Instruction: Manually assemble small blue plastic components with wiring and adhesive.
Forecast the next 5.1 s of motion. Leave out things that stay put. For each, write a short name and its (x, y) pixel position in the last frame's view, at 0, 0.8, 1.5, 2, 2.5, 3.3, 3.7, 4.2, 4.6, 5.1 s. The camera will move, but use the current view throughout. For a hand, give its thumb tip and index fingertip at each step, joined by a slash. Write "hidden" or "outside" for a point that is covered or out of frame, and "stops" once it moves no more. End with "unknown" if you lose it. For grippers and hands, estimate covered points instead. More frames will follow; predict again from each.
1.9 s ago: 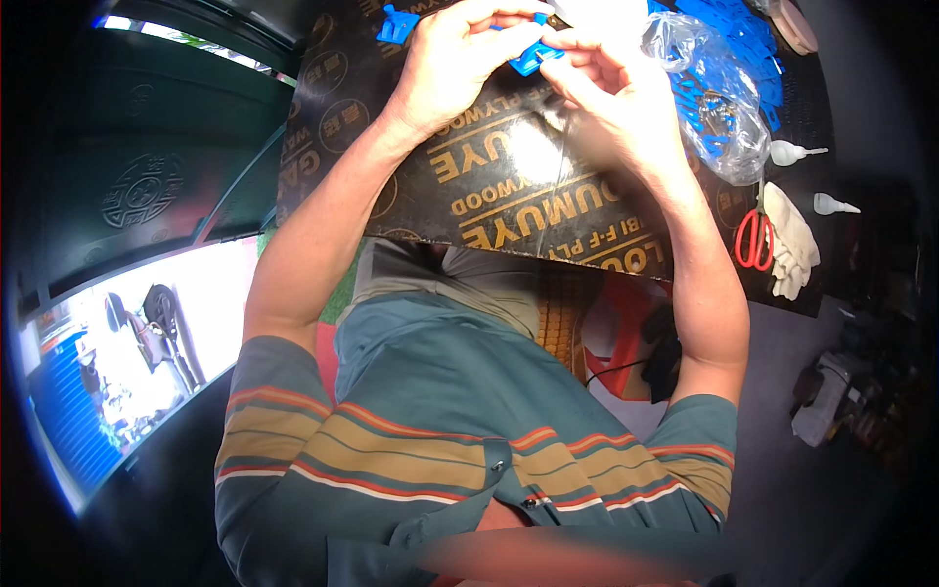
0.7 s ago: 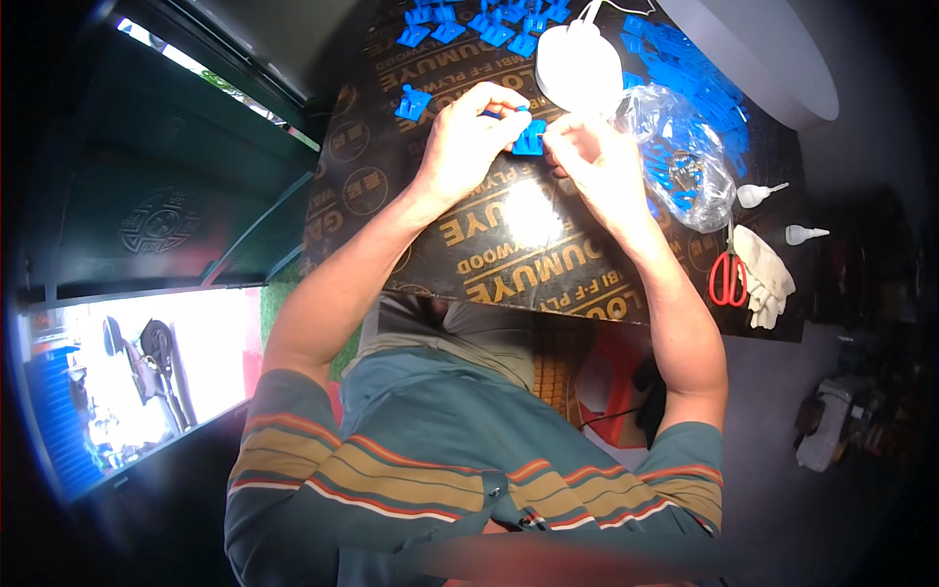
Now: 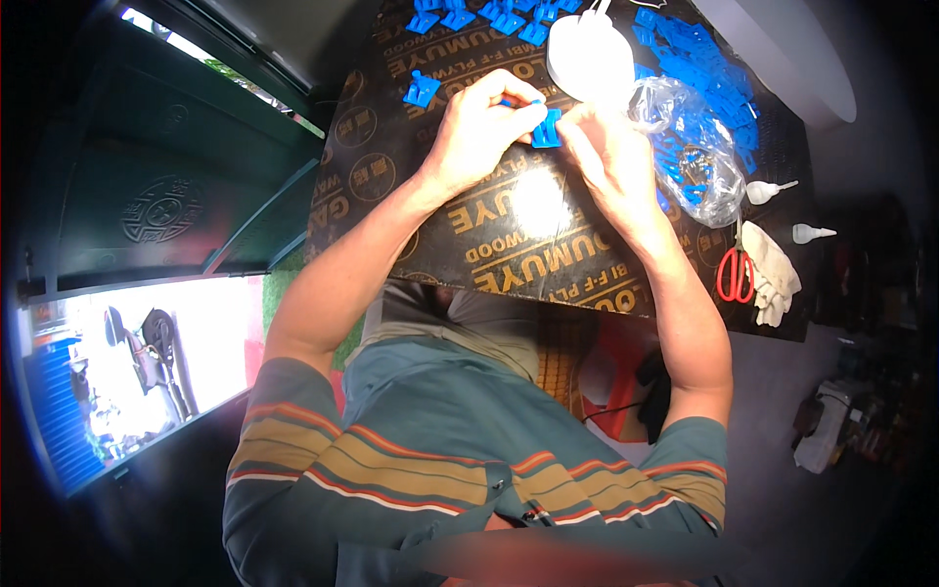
blue plastic clip assembly: (546, 129) (545, 129) (531, 131) (527, 134) (535, 139) (552, 123) (551, 116) (552, 115) (551, 103) (561, 107)
right hand: (564, 128)/(568, 126) (563, 124)/(566, 125) (553, 136)/(564, 134) (544, 137)/(565, 140) (549, 137)/(556, 136) (570, 122)/(561, 109) (553, 138)/(555, 112) (562, 132)/(570, 101) (719, 103)/(717, 103) (688, 160)/(694, 160)

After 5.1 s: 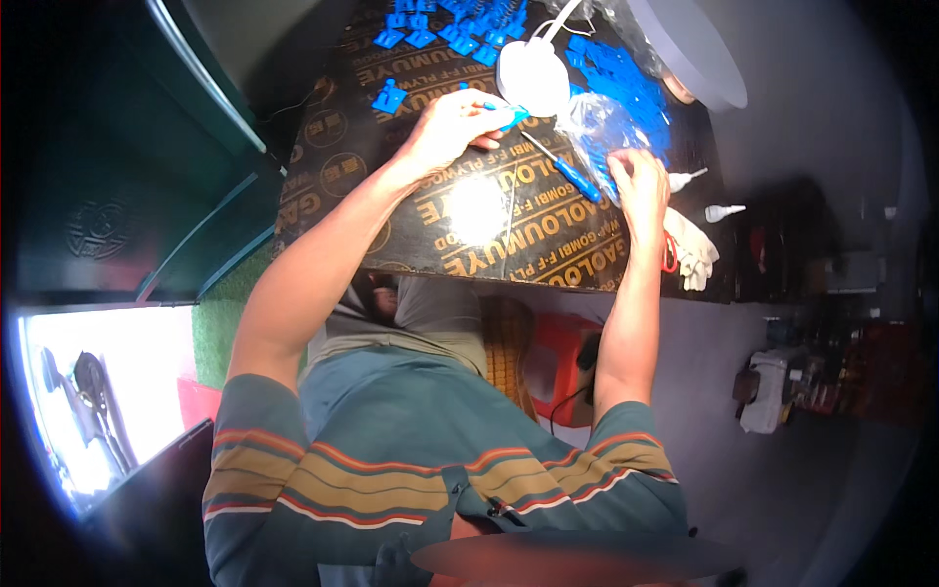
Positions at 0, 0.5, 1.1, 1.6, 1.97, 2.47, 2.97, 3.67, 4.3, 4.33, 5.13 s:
left hand: (503, 116)/(508, 112) (505, 108)/(515, 114) (500, 109)/(509, 112) (497, 113)/(507, 118) (497, 114)/(506, 122) (508, 127)/(508, 126) (506, 128)/(509, 117) (497, 128)/(499, 108) (493, 123)/(488, 98) (493, 123)/(488, 99) (483, 109)/(491, 106)
right hand: (614, 160)/(618, 161) (627, 144)/(634, 152) (524, 113)/(530, 107) (514, 124)/(517, 115) (514, 123)/(517, 112) (521, 123)/(515, 117) (527, 115)/(520, 108) (523, 119)/(509, 114) (525, 116)/(508, 118) (526, 116)/(509, 117) (511, 119)/(515, 104)

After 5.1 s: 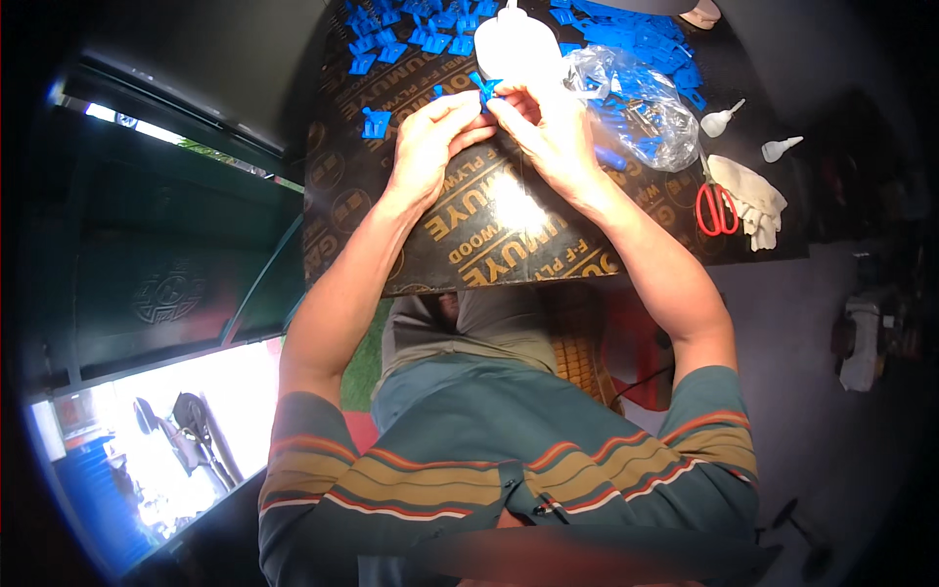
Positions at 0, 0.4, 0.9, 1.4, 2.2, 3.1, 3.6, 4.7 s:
blue plastic clip assembly: (487, 95) (481, 93) (468, 79) (462, 75) (444, 74) (434, 77) (414, 77) (410, 72)
blue-handled screwdriver: hidden hidden (554, 130) (546, 102) (512, 101) (510, 97) (493, 95) (501, 92)
left hand: (469, 106)/(480, 98) (478, 108)/(486, 100) (459, 97)/(467, 85) (463, 95)/(459, 78) (454, 92)/(442, 76) (447, 94)/(425, 76) (422, 86)/(404, 69) (417, 84)/(399, 68)
right hand: (497, 107)/(499, 89) (505, 107)/(500, 89) (564, 129)/(573, 113) (547, 111)/(545, 92) (517, 114)/(508, 91) (516, 115)/(521, 89) (499, 100)/(510, 82) (502, 113)/(519, 91)

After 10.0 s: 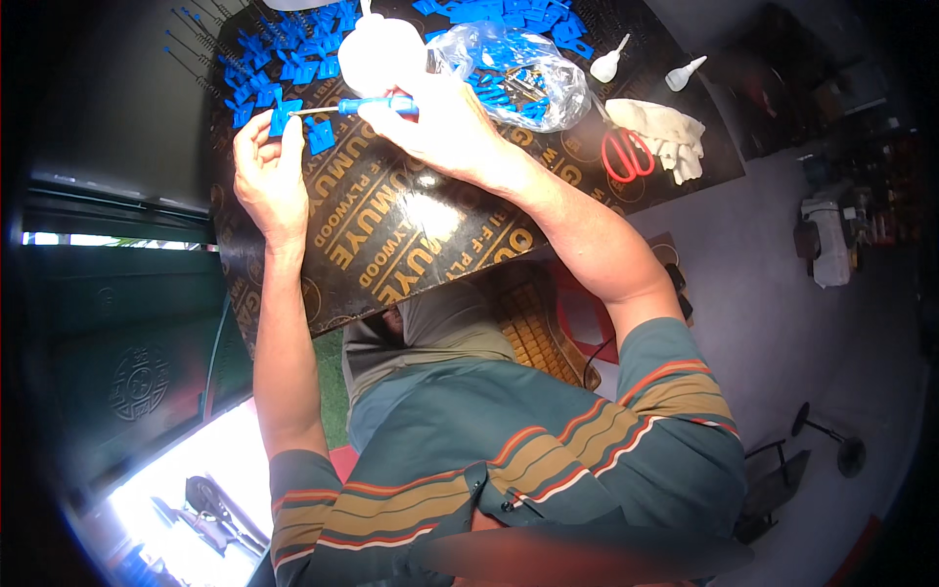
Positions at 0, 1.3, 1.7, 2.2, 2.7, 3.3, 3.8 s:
left hand: (297, 121)/(275, 111) (295, 124)/(271, 114) (295, 123)/(272, 114) (294, 123)/(271, 115) (285, 122)/(270, 112) (272, 124)/(272, 113) (275, 124)/(275, 112)
right hand: (369, 122)/(379, 88) (361, 121)/(379, 99) (361, 119)/(378, 93) (360, 129)/(375, 104) (363, 129)/(363, 98) (364, 136)/(353, 105) (363, 130)/(354, 107)

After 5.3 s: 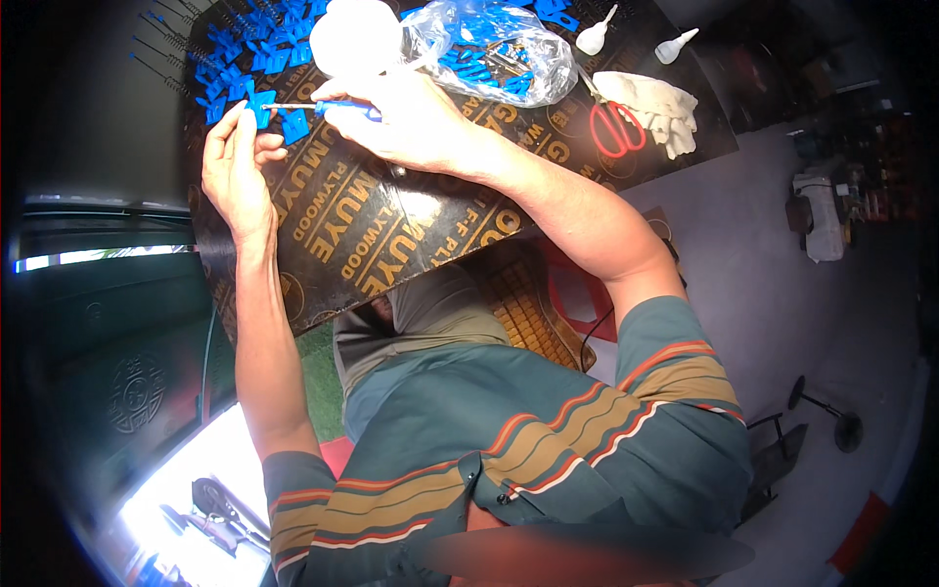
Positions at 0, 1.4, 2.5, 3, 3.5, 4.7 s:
blue plastic clip assembly: (260, 107) hidden (267, 105) (262, 104) (353, 118) (343, 144)
blue-handled screwdriver: (330, 109) (332, 110) (336, 105) (361, 105) (414, 105) hidden
right hand: (334, 121)/(323, 95) (333, 119)/(323, 105) (336, 114)/(325, 95) (360, 115)/(360, 90) (386, 101)/(376, 81) (346, 134)/(342, 116)

